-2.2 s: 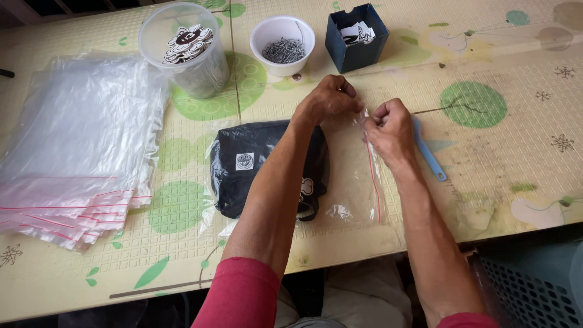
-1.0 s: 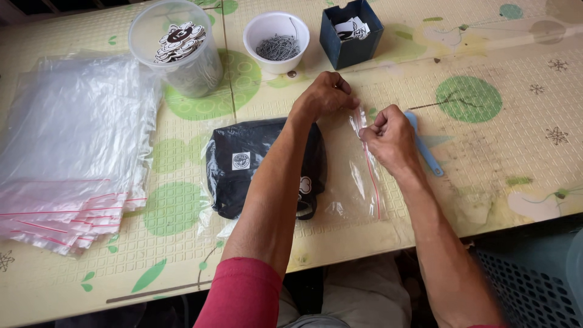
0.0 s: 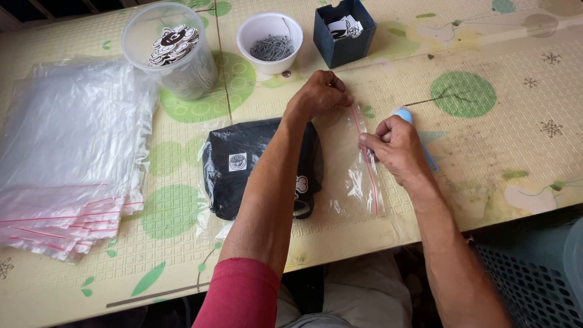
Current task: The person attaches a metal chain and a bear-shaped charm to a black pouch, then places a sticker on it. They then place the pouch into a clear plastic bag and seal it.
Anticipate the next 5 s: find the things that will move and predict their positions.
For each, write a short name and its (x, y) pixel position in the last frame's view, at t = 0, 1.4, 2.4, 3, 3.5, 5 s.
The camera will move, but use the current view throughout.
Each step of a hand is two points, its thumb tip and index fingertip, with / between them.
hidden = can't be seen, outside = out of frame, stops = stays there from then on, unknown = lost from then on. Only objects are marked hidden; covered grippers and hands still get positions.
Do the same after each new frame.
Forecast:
right hand: (364, 136)/(377, 133) (367, 156)/(380, 152) (391, 212)/(392, 184) (374, 137)/(381, 127) (368, 138)/(379, 130) (383, 159)/(390, 150)

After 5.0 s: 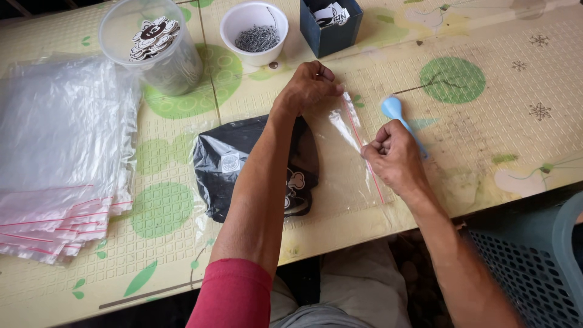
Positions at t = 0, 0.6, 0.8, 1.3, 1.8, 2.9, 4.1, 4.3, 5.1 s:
left hand: (343, 92)/(332, 80) (341, 93)/(334, 82) (342, 90)/(331, 81) (342, 89)/(332, 80) (343, 92)/(334, 79) (340, 93)/(334, 80) (340, 87)/(331, 81) (343, 87)/(338, 84) (267, 73)/(258, 68)
right hand: (373, 148)/(380, 140) (371, 156)/(382, 149) (370, 157)/(380, 149) (358, 130)/(366, 122) (364, 137)/(372, 131) (372, 170)/(384, 164) (387, 219)/(395, 214) (395, 206)/(399, 202) (352, 115)/(351, 125)

